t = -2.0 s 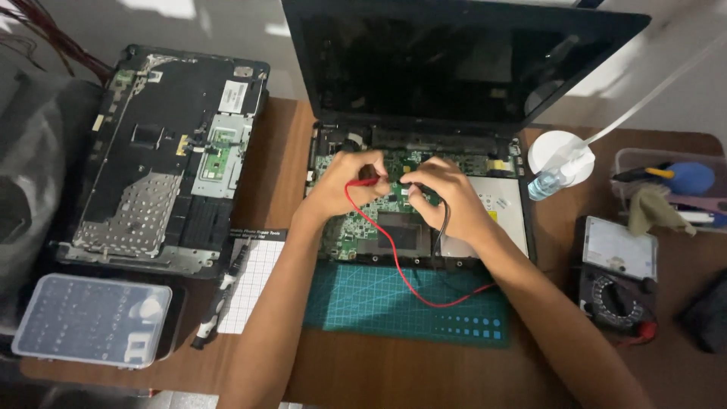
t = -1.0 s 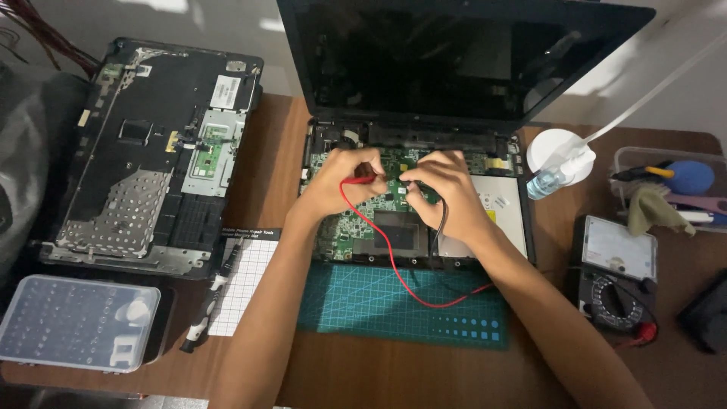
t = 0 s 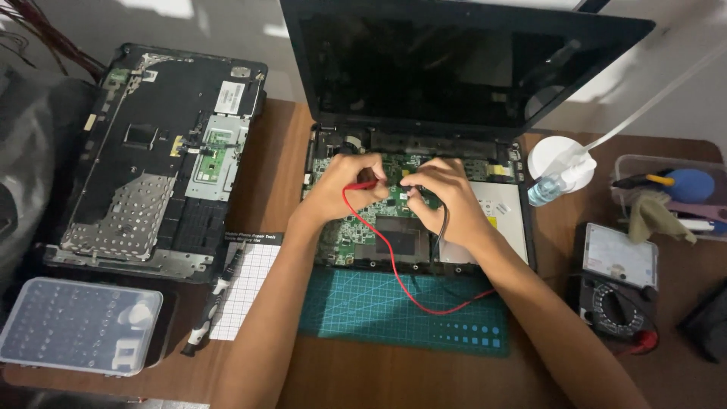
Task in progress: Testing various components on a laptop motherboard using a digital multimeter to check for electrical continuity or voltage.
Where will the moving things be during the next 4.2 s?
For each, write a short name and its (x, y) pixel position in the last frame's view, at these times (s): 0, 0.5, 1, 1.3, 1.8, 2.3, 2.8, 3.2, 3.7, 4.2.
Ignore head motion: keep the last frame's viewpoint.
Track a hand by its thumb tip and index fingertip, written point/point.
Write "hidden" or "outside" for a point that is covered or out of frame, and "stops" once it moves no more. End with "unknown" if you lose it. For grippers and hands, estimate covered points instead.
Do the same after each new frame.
red multimeter probe: (362, 185) (362, 182) (362, 182) (362, 182) (360, 180) (363, 183) (363, 183) (366, 179) (376, 178) (410, 181)
black multimeter probe: (426, 191) (427, 187) (426, 188) (425, 188) (428, 188) (428, 190) (432, 188) (449, 170) (467, 163) (464, 188)
left hand: (388, 193)/(383, 187) (390, 182)/(381, 184) (390, 181)/(383, 182) (390, 183)/(384, 181) (390, 183)/(382, 180) (391, 187)/(385, 183) (392, 191)/(385, 184) (395, 185)/(391, 178) (398, 191)/(401, 176) (421, 188)/(431, 176)
right hand: (417, 189)/(402, 186) (419, 183)/(404, 179) (416, 186)/(400, 182) (416, 186)/(400, 182) (419, 184)/(405, 180) (419, 187)/(404, 184) (421, 183)/(409, 184) (436, 166)/(422, 160) (447, 157)/(438, 157) (461, 189)/(451, 176)

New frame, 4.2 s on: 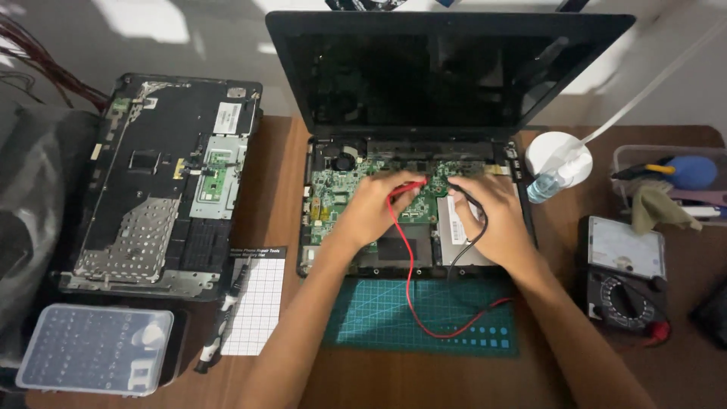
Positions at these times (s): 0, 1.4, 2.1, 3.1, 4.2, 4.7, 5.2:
black multimeter probe: (461, 191) (462, 193) (459, 194) (452, 196) stops
left hand: (419, 194)/(428, 182) (422, 190)/(425, 187) (420, 191)/(425, 188) (414, 198)/(413, 186) (416, 197)/(409, 193) stops
right hand: (459, 192)/(448, 180) (463, 193)/(451, 184) (456, 193)/(446, 186) (448, 198)/(436, 186) stops

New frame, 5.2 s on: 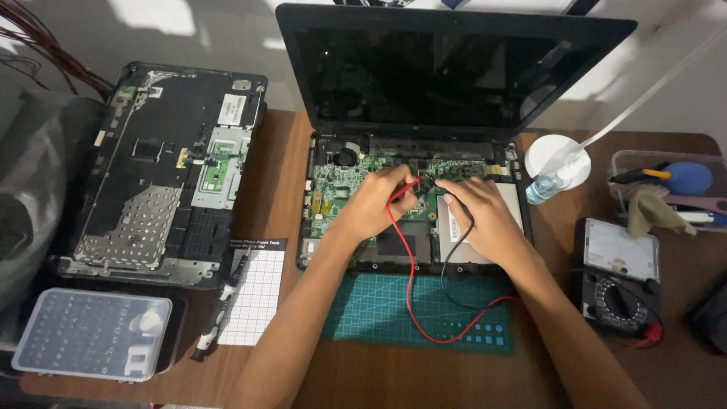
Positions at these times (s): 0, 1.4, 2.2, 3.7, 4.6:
red multimeter probe: (404, 187) (405, 190) (402, 189) (386, 182) (388, 181)
black multimeter probe: (449, 193) (455, 197) (439, 186) (433, 189) (431, 190)
left hand: (417, 196)/(407, 191) (416, 196)/(409, 193) (412, 193)/(408, 187) (396, 186)/(391, 183) (402, 185)/(394, 181)
right hand: (447, 195)/(436, 182) (452, 195)/(439, 186) (434, 183)/(421, 172) (430, 184)/(421, 175) (427, 187)/(417, 180)

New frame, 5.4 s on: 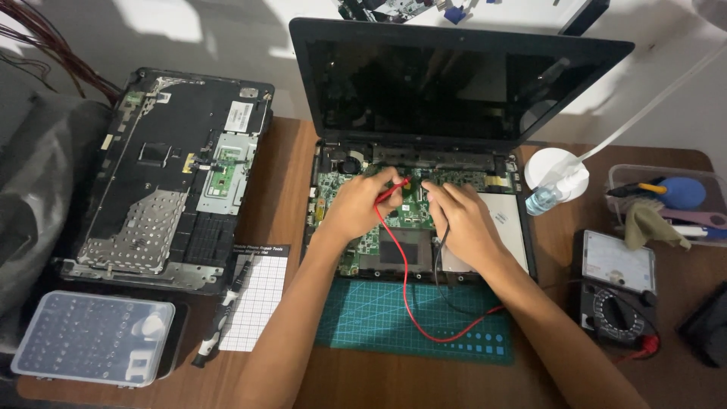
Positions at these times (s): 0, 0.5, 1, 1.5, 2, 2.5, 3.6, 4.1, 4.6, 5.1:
red multimeter probe: (393, 189) (387, 193) (369, 194) (375, 202) (376, 201) stops
black multimeter probe: (435, 199) (441, 197) (453, 199) stops
left hand: (400, 199)/(397, 189) (392, 201)/(395, 197) (383, 203)/(391, 196) (389, 213)/(396, 206) (394, 215)/(398, 206) (395, 214)/(399, 206) (395, 213)/(398, 205) (397, 213)/(399, 205) (398, 207)/(401, 203) (401, 212)/(403, 207)
right hand: (430, 196)/(423, 187) (427, 199)/(424, 193) (437, 201)/(430, 203) stops

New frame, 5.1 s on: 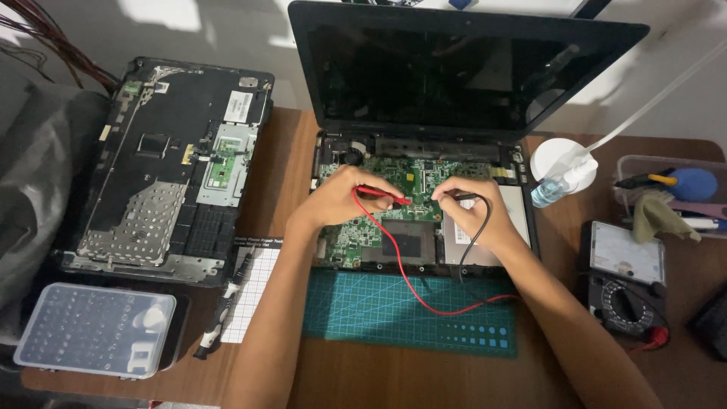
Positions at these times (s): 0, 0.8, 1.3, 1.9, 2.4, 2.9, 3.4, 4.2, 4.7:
red multimeter probe: (384, 194) (398, 195) (397, 196) (397, 198) (396, 197) (397, 198) (389, 188) (377, 167) (379, 167)
black multimeter probe: (459, 197) (476, 186) (471, 189) (469, 191) (468, 191) (468, 191) (466, 190) (453, 182) (451, 176)
left hand: (404, 205)/(406, 199) (416, 203)/(417, 198) (413, 203)/(418, 200) (415, 206)/(419, 200) (413, 207)/(417, 200) (414, 209)/(411, 201) (403, 202)/(406, 192) (392, 171)/(389, 164) (394, 172)/(396, 166)
right hand: (444, 196)/(430, 199) (450, 178)/(452, 184) (445, 184)/(450, 199) (442, 185)/(447, 205) (441, 186)/(445, 204) (441, 185)/(445, 203) (442, 177)/(441, 189) (435, 180)/(429, 174) (443, 176)/(435, 167)

